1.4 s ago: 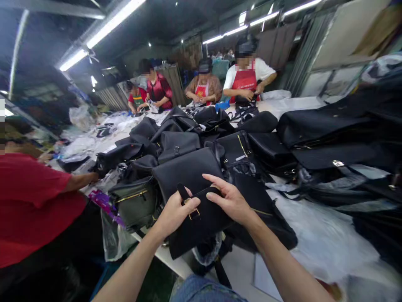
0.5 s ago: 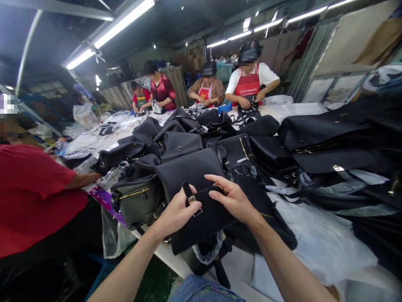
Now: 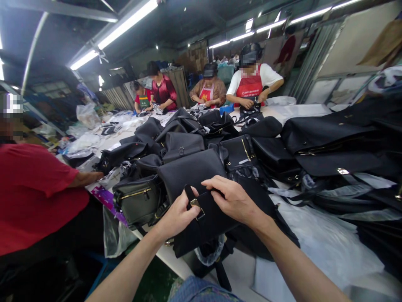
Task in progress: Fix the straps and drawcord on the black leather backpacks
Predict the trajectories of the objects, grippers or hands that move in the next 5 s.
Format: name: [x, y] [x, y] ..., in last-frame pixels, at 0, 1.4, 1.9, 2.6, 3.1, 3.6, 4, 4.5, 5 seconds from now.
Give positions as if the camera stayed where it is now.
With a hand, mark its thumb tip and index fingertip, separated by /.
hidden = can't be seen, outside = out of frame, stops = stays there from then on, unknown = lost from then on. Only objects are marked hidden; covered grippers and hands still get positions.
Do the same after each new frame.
left hand: [197, 207]/[199, 201] [203, 205]/[204, 211] [205, 209]/[205, 209] [201, 217]/[207, 211] [205, 215]/[200, 219] [200, 219]/[199, 224] [193, 219]/[195, 224] [195, 214]/[198, 221] [187, 204]/[189, 213]
right hand: [213, 192]/[200, 187] [207, 201]/[203, 206] [205, 201]/[201, 207] [206, 204]/[203, 209] [207, 205]/[204, 209] [207, 207]/[204, 210] [209, 201]/[206, 204] [210, 202]/[206, 206] [209, 204]/[206, 208]

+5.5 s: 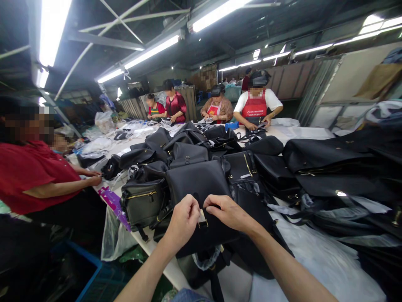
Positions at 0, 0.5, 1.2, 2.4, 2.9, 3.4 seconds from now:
black leather backpack with gold buckle: [201, 206] [205, 205] [205, 206] [201, 187] [205, 168] [183, 231]
right hand: [209, 208]/[207, 213] [220, 203]/[217, 206] [219, 206]/[217, 206] [222, 216]/[209, 204] [250, 210]/[245, 194] [258, 204]/[251, 171]

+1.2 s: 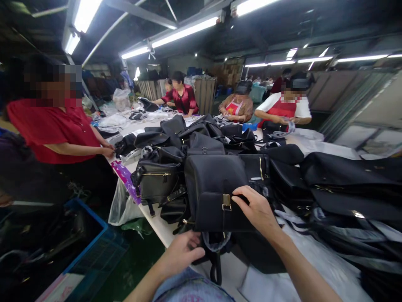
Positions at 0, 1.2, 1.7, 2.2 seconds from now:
black leather backpack with gold buckle: [220, 194] [217, 176] [230, 158] [214, 206]
left hand: [201, 252]/[202, 241] [206, 202]/[205, 202] [196, 170]/[200, 164] [219, 145]/[227, 157]
right hand: [234, 196]/[232, 196] [233, 207]/[221, 194] [269, 205]/[267, 190] [301, 195]/[298, 164]

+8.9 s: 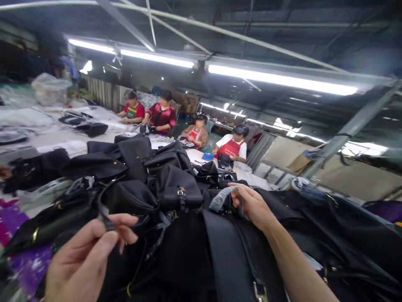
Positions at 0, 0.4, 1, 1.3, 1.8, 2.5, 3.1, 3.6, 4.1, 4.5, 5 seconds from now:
black leather backpack with gold buckle: [229, 262] [217, 244] [203, 242] [200, 231] [203, 228] [202, 232] [201, 249] [201, 241] [203, 248] [204, 242] [204, 238]
short black leather strap: [104, 210] [246, 204] [249, 230] [260, 230] [267, 225] [236, 201] [272, 242] [263, 239] [255, 233] [259, 236] [251, 231]
left hand: [110, 231]/[103, 251] [252, 219]/[246, 235] [263, 275]/[266, 283] [238, 192]/[233, 192] [250, 199]/[238, 195] [238, 190]/[234, 187] [272, 239]/[269, 242] [251, 236]/[253, 238] [256, 237]/[250, 234] [266, 246]/[260, 242] [257, 241]/[251, 236]
right hand: [240, 186]/[231, 187] [256, 208]/[245, 197] [258, 236]/[244, 218] [276, 241]/[255, 225] [295, 234]/[275, 225] [252, 216]/[251, 213] [279, 244]/[264, 234] [273, 238]/[256, 235] [270, 255]/[250, 224] [264, 256]/[253, 236] [250, 238]/[249, 232]

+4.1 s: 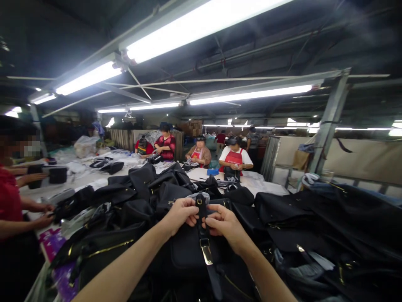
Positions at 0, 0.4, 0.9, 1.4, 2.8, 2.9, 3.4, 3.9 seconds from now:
black leather backpack with gold buckle: [202, 256] [204, 248] [201, 247] [200, 254] [195, 254] [195, 254] [197, 253] [201, 245]
short black leather strap: [201, 210] [202, 210] [199, 209] [200, 209] [194, 204] [194, 205] [194, 212] [204, 215]
left hand: [200, 211]/[198, 211] [203, 214]/[203, 215] [201, 214]/[200, 213] [198, 215]/[196, 214] [190, 216]/[195, 215] [189, 215]/[194, 215] [187, 206]/[192, 207] [199, 193]/[201, 196]
right hand: [205, 219]/[204, 207] [205, 223]/[203, 213] [196, 213]/[201, 212] [200, 214]/[202, 210] [196, 205]/[202, 207] [196, 207]/[201, 208] [196, 217]/[200, 216] [209, 226]/[208, 223]

